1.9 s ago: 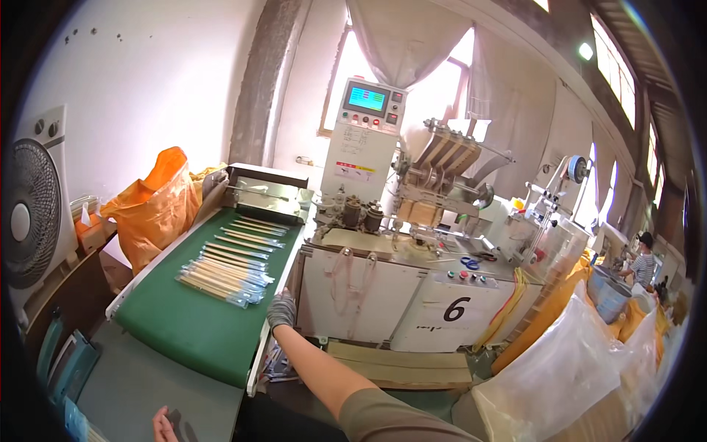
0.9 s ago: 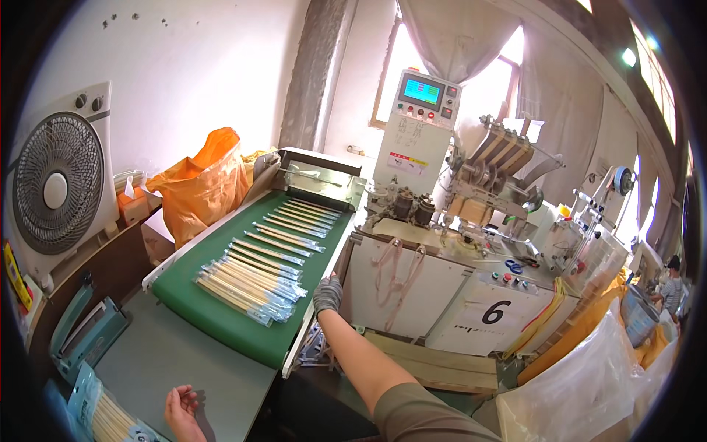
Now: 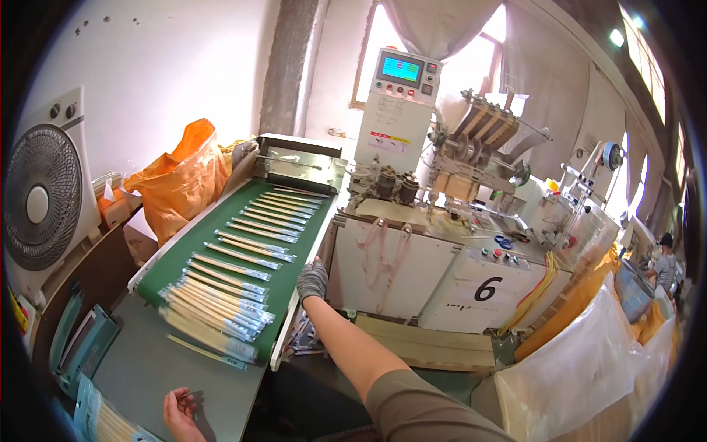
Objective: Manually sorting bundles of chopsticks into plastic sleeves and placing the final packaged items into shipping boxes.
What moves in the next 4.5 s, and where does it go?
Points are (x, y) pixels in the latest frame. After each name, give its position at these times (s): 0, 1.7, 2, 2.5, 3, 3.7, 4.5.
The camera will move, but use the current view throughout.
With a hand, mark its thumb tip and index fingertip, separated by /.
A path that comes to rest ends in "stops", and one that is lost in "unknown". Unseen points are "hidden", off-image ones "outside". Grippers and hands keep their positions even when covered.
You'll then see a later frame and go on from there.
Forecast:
bundle of wrapped chopsticks: (218, 309) (218, 309) (195, 356) (195, 368) (180, 390) (173, 398) (170, 400)
left hand: (167, 394)/(178, 392) (176, 393)/(180, 384) (200, 392)/(178, 382) (177, 379)/(146, 377) (186, 394)/(147, 382) (146, 425)/(130, 417) (169, 438)/(146, 433)
right hand: (311, 259)/(314, 258) (274, 256)/(277, 243) (223, 349)/(212, 332) (203, 340)/(211, 323) (245, 271)/(247, 247) (271, 233)/(284, 209) (243, 251)/(256, 217)

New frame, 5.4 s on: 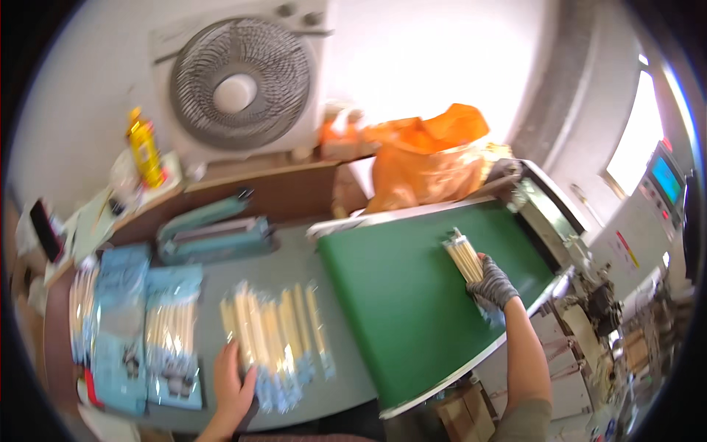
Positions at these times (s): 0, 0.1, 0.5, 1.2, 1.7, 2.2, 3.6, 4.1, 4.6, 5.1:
bundle of wrapped chopsticks: (271, 343) (282, 338) (296, 333) (269, 303) (272, 365) (267, 434) outside (288, 434) (278, 430) (284, 422)
blue panda plastic sleeve: (119, 326) (119, 326) (119, 326) (119, 326) (119, 326) (119, 326) (245, 352) (209, 350) (253, 374) (266, 401)
left hand: (254, 371)/(236, 344) (266, 365)/(244, 337) (244, 305)/(235, 300) (275, 351)/(213, 288) (276, 414)/(269, 345) (187, 385)/(186, 384) (296, 396)/(292, 382) (258, 399)/(258, 390) (269, 429)/(251, 405) outside/(265, 422)
right hand: (468, 289)/(483, 254) (442, 307)/(452, 263) (320, 284)/(355, 277) (249, 317)/(259, 281) (227, 397)/(265, 305) (248, 399)/(241, 395) (297, 413)/(281, 406) (265, 379)/(262, 369) outside/(322, 431) (309, 431)/(306, 412)

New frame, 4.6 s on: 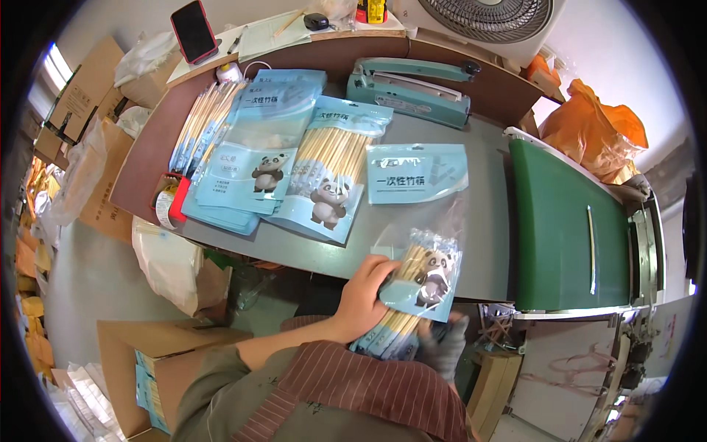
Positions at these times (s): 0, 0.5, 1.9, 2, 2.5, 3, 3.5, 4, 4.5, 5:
bundle of wrapped chopsticks: (407, 296) (426, 287) (324, 152) (332, 157) (346, 176) (390, 278) (162, 358) (184, 394) hidden hidden
filled blue panda chopstick pack: (333, 166) (333, 166) hidden hidden (348, 192) (393, 267) (177, 371) hidden hidden hidden
blue panda plastic sleeve: (418, 227) (422, 258) (326, 157) (333, 161) (346, 180) (377, 272) (166, 374) (165, 390) (165, 390) hidden
left hand: (395, 292)/(397, 259) (381, 313)/(414, 279) (262, 222)/(262, 219) (259, 222)/(258, 221) (274, 183)/(266, 157) (358, 296)/(347, 264) (140, 410)/(134, 385) (199, 425)/(171, 420) (135, 372)/(120, 360) (436, 280)/(444, 253)
right hand: (425, 322)/(440, 313) (438, 307)/(441, 286) (373, 232)/(369, 219) (385, 211)/(385, 198) (379, 178)/(374, 179) (381, 278)/(371, 274) (141, 372)/(150, 361) (179, 329)/(177, 314) (324, 323)/(314, 311) (492, 327)/(495, 320)

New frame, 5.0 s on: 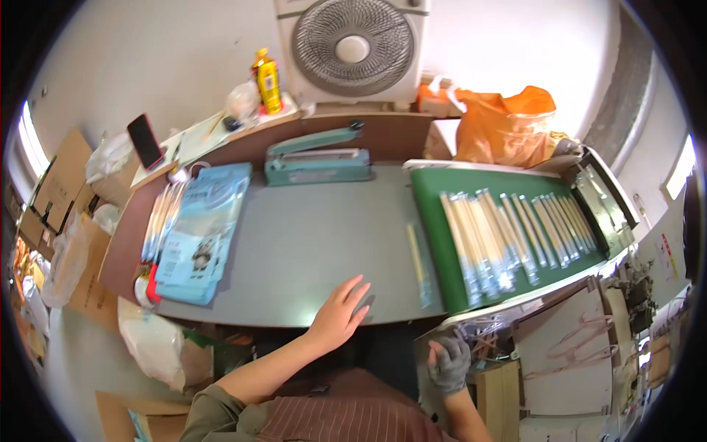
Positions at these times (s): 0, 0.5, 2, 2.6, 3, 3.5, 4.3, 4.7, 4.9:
bundle of wrapped chopsticks: (483, 243) (483, 243) (308, 243) (308, 238) stops
left hand: (369, 313)/(369, 288) (362, 268)/(365, 253) (356, 230)/(335, 206) (323, 217)/(306, 201) (301, 216)/(288, 209) (298, 212)/(290, 208) unknown
right hand: (446, 341)/(445, 334) (581, 246)/(594, 252) (366, 250)/(375, 234) (358, 224)/(357, 221) (369, 225)/(365, 222) (361, 226)/(359, 223) (367, 224)/(363, 222) (368, 221)/(363, 219) (363, 219)/(362, 218)

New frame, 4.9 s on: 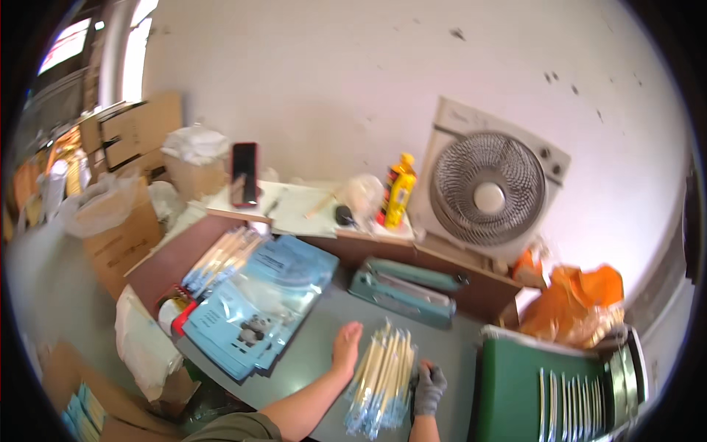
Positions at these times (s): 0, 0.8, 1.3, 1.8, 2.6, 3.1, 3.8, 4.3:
bundle of wrapped chopsticks: (382, 379) (382, 379) (382, 379) (411, 384) (402, 387) (494, 382) outside outside
left hand: (363, 330)/(362, 325) (381, 330)/(381, 326) (371, 332)/(371, 325) (373, 349)/(372, 329) (370, 336)/(372, 337) (394, 381)/(387, 333) outside/(416, 428) (247, 327)/(236, 322)
right hand: (427, 365)/(426, 363) (430, 367)/(431, 366) (492, 395)/(514, 376) (571, 423)/(589, 421) (420, 359)/(430, 358) (413, 374)/(433, 326) outside/(438, 393) (363, 415)/(355, 418)

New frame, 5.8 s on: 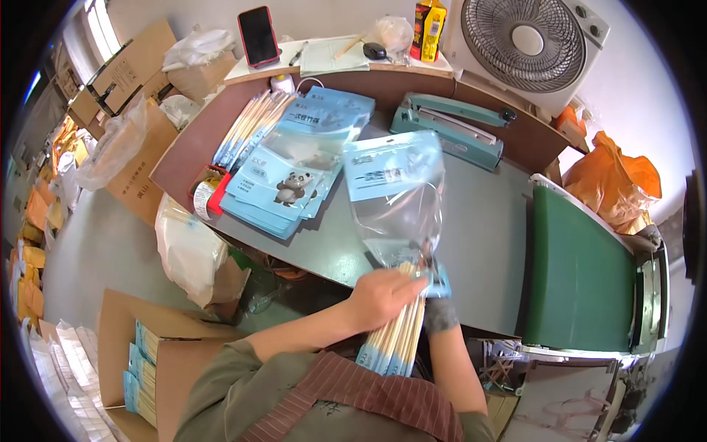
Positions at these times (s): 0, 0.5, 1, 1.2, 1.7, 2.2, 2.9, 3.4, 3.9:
bundle of wrapped chopsticks: (398, 320) (412, 281) (432, 269) (442, 235) (434, 221) (391, 171) (448, 257) hidden hidden
blue panda plastic sleeve: (398, 210) (419, 231) (450, 269) (476, 211) (457, 190) (393, 187) (439, 263) hidden hidden
pink strap: (569, 411) (569, 411) (569, 411) (569, 411) (569, 411) (569, 411) (569, 411) (568, 413) outside
left hand: (409, 290)/(419, 279) (385, 285)/(391, 252) (397, 244)/(408, 231) (455, 136)/(459, 135) (429, 109)/(429, 115) (376, 231)/(392, 208) (432, 350)/(457, 339) (526, 436)/(528, 432) outside
right hand: (420, 267)/(409, 261) (435, 297)/(456, 273) (511, 302)/(512, 278) (557, 223)/(548, 216) (536, 162)/(534, 178) (437, 253)/(431, 242) (470, 437)/(476, 435) (565, 430)/(567, 432) unknown

